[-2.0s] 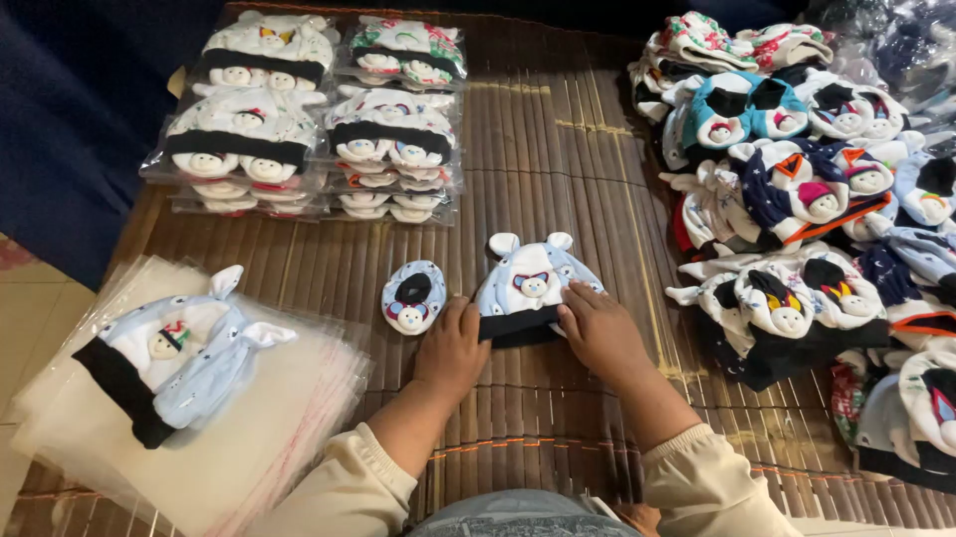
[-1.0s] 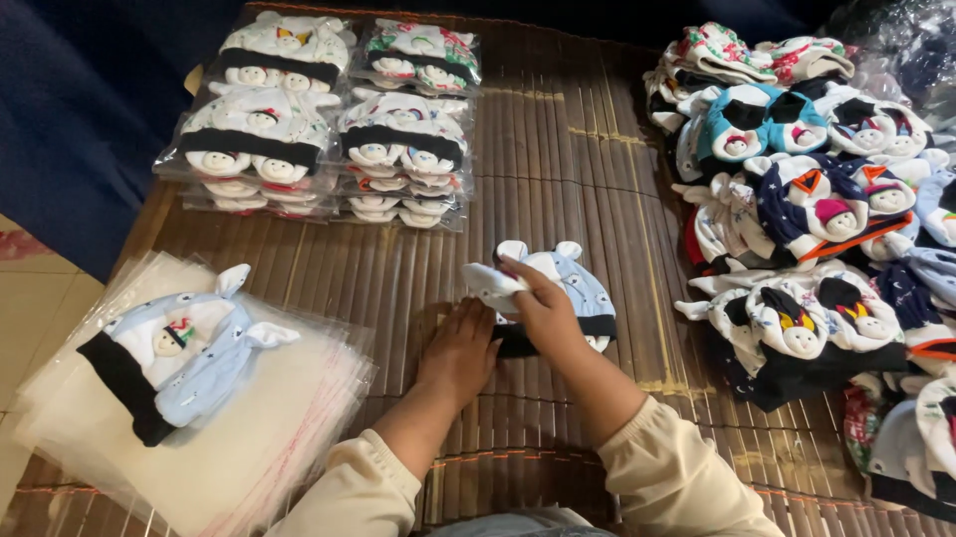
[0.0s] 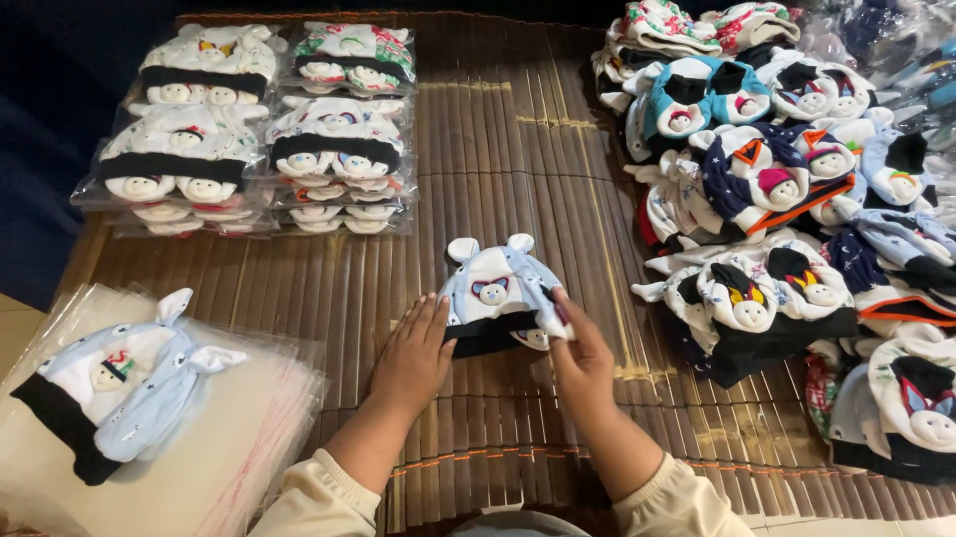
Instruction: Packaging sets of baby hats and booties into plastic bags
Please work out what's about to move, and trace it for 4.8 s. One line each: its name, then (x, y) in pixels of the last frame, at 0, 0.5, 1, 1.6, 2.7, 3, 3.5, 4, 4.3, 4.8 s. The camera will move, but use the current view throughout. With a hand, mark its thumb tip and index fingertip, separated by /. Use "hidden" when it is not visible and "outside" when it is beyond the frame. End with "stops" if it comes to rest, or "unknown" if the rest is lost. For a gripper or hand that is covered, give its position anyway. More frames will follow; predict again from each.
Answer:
light blue baby bootie: (550, 313) (480, 328) (483, 327) (475, 350) stops
left hand: (454, 338)/(447, 296) (445, 340)/(448, 300) (450, 325)/(451, 299) (462, 324)/(454, 290) (456, 335)/(453, 309) (454, 342)/(436, 316) (469, 343)/(450, 306) (440, 334)/(452, 307) (450, 327)/(461, 323) (479, 317)/(486, 285)
right hand: (552, 337)/(560, 293) (481, 367)/(462, 340) (485, 367)/(466, 337) (486, 364)/(468, 337) (565, 337)/(560, 316) (564, 334)/(566, 325) (567, 339)/(568, 334) (571, 344)/(576, 341) (570, 352)/(575, 352) (526, 322)/(533, 293)

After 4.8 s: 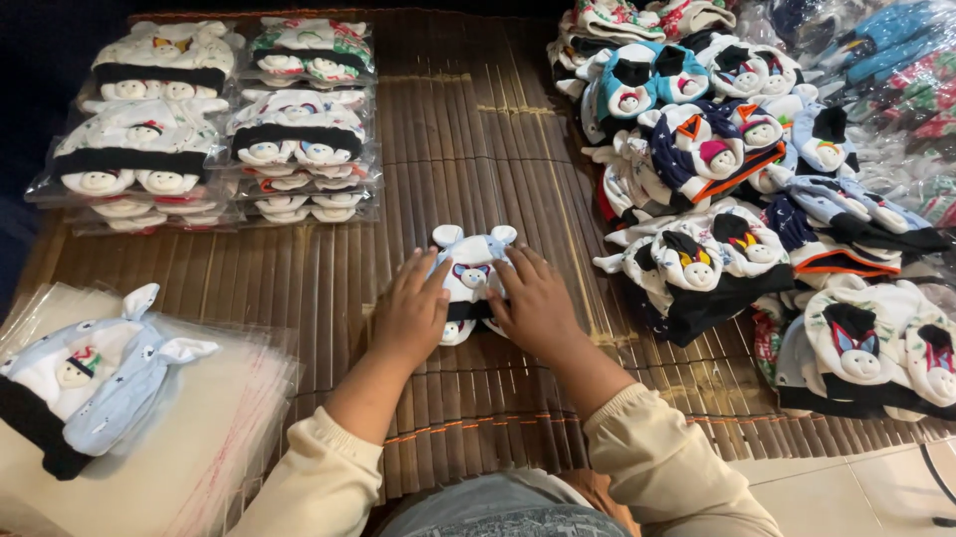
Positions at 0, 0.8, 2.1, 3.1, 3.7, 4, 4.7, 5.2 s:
light blue baby hat with round ears: (474, 276) (465, 288) (465, 288) (465, 288) (465, 288) (465, 288) (470, 288) (501, 299)
light blue baby bootie: (456, 331) (456, 331) (456, 331) (456, 331) (456, 331) (456, 331) (456, 331) (485, 355)
light blue baby bootie: (494, 327) (494, 327) (494, 327) (494, 327) (494, 327) (494, 327) (494, 327) (545, 336)
clear plastic bag: hidden hidden hidden (166, 434) (273, 389) (297, 375) (304, 332) (315, 345)
left hand: (444, 289)/(450, 259) (444, 319)/(427, 278) (195, 428)/(182, 393) (164, 409)/(135, 393) (208, 400)/(152, 386) (267, 364)/(226, 363) (332, 340)/(289, 312) (322, 375)/(303, 323)
right hand: (490, 291)/(495, 263) (481, 303)/(485, 265) (375, 366)/(365, 328) (257, 382)/(229, 385) (377, 384)/(363, 363) (464, 323)/(459, 306) (512, 296)/(540, 291) (547, 299)/(561, 289)

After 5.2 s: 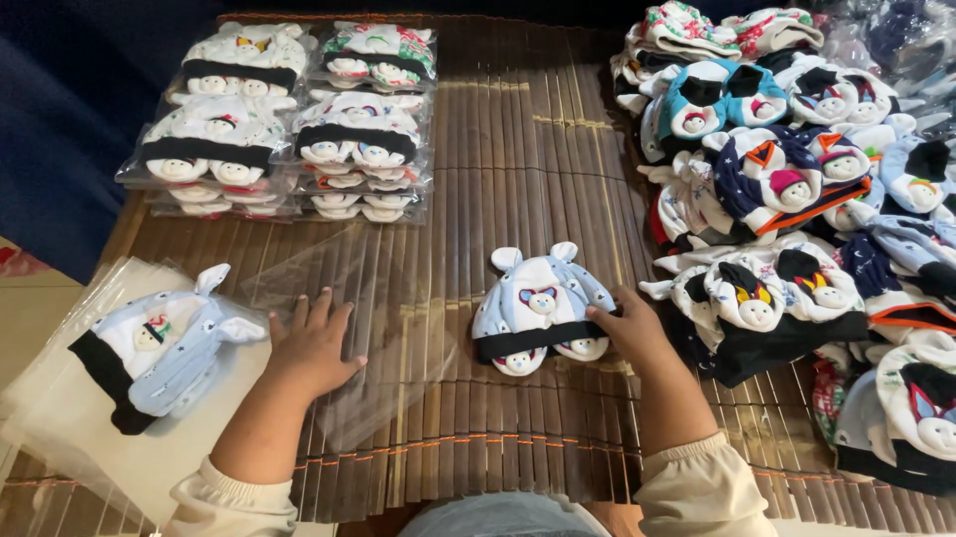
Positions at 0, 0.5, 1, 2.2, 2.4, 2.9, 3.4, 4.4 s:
light blue baby bootie: (518, 359) (525, 363) (527, 363) (555, 371) (566, 369) hidden hidden hidden
clear plastic bag: (356, 331) (365, 332) (365, 324) (365, 324) (365, 324) (365, 324) (365, 324) (382, 336)
left hand: (358, 360)/(345, 307) (406, 346)/(416, 308) (503, 333)/(523, 327) (525, 345)/(542, 340) (545, 351)/(550, 340) (532, 342)/(541, 322) (533, 355)/(528, 317) (403, 420)/(395, 387)
right hand: (589, 310)/(604, 300) (578, 308)/(603, 304) (575, 310)/(605, 303) (583, 324)/(599, 297) (572, 321)/(579, 287) (538, 356)/(547, 300) (549, 357)/(549, 313) (558, 366)/(557, 320)

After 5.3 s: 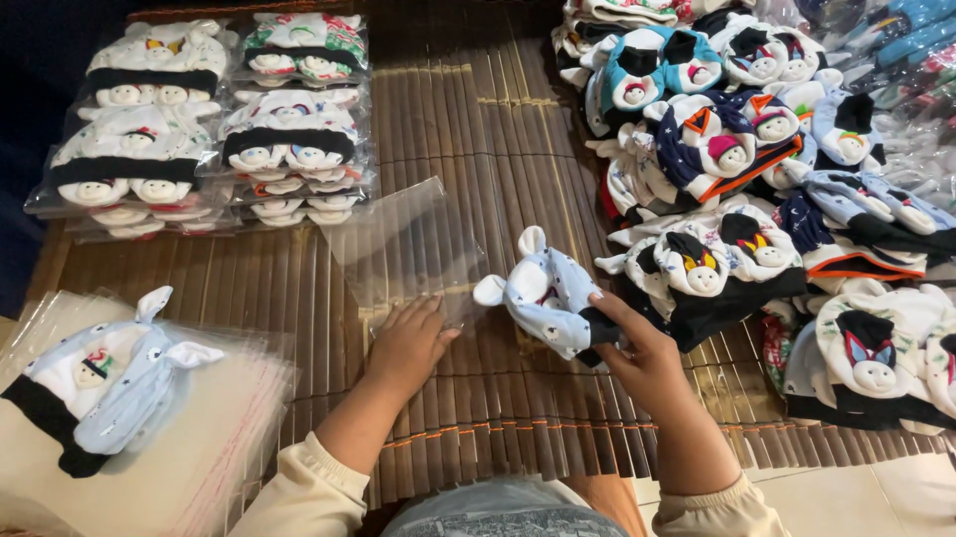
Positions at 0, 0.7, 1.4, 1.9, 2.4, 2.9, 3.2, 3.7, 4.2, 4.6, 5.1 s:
light blue baby hat with round ears: (550, 298) (517, 354) (507, 320) (491, 294) (468, 268) (457, 254) (452, 260) (446, 267) (454, 267) (445, 264) (441, 264)
clear plastic bag: (411, 263) (424, 262) (430, 263) (450, 263) (454, 264) (457, 275) (451, 278) (452, 284) (455, 284) (450, 281) (449, 293)
left hand: (460, 330)/(443, 316) (464, 322)/(456, 316) (476, 322)/(487, 286) (515, 341)/(526, 304) (527, 353)/(542, 319) (533, 375)/(545, 334) (521, 363)/(535, 327) (515, 361)/(527, 325) (514, 367)/(533, 338) (515, 373)/(533, 341) (453, 359)/(444, 310)
right hand: (594, 342)/(591, 296) (562, 381)/(549, 338) (537, 368)/(534, 322) (531, 356)/(547, 306) (502, 323)/(514, 288) (478, 312)/(510, 265) (467, 314)/(513, 258) (473, 335)/(471, 285) (459, 340)/(442, 317) (448, 337)/(432, 303) (515, 411)/(497, 382)

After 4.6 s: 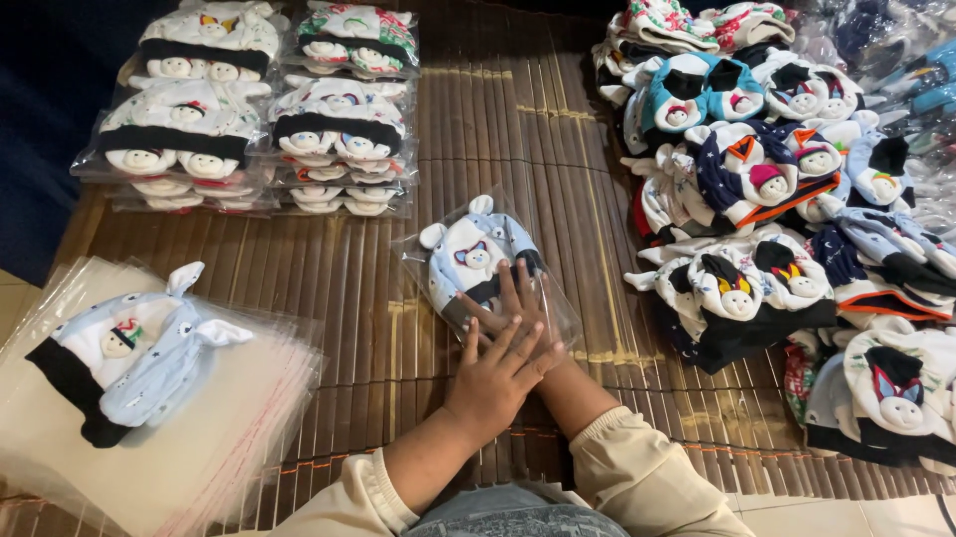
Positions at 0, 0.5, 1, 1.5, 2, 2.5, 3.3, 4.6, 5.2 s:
light blue baby hat with round ears: (481, 261) (482, 261) (479, 257) (482, 256) (497, 258) (499, 260) (494, 260) (502, 254) (502, 254)
clear plastic bag: (485, 279) (487, 290) (483, 285) (486, 286) (502, 299) stops
left hand: (540, 376)/(563, 346) (485, 356)/(480, 307) (430, 298)/(405, 277) (428, 296)/(406, 272) (427, 281)/(419, 262) (430, 280)/(416, 258) (423, 280)/(418, 251) (497, 273)/(498, 230) (496, 272)/(497, 231)
right hand: (470, 335)/(458, 299) (544, 414)/(524, 384) (552, 279)/(552, 283) (554, 288)/(553, 293) (567, 288)/(569, 298) (561, 288)/(562, 293) (561, 277)/(564, 285) (505, 266)/(511, 229) (503, 268)/(512, 230)

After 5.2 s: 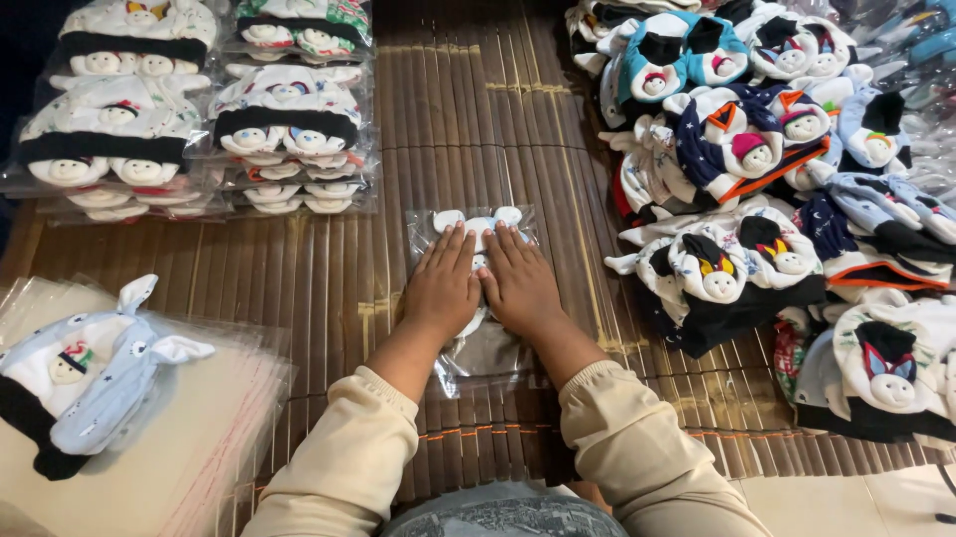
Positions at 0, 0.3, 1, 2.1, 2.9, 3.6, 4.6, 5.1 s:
light blue baby bootie: hidden (470, 317) (457, 320) (455, 321) (460, 311) (458, 300) (456, 321) (457, 321)
light blue baby bootie: hidden hidden (512, 310) (513, 311) (520, 303) (521, 290) (514, 313) (514, 314)
clear plastic bag: (480, 301) (480, 301) (482, 306) (481, 302) (483, 293) (479, 257) (477, 275) (477, 276)
left hand: (474, 276)/(473, 232) (474, 275)/(475, 232) (427, 314)/(412, 325) (418, 335)/(420, 330) (414, 319)/(421, 317) (413, 313)/(413, 313) (422, 323)/(413, 328) (412, 317)/(409, 319)
right hand: (481, 271)/(488, 231) (477, 274)/(489, 229) (545, 317)/(551, 306) (545, 324)/(546, 321) (560, 314)/(557, 310) (561, 310)/(559, 301) (548, 315)/(552, 316) (553, 314)/(559, 315)

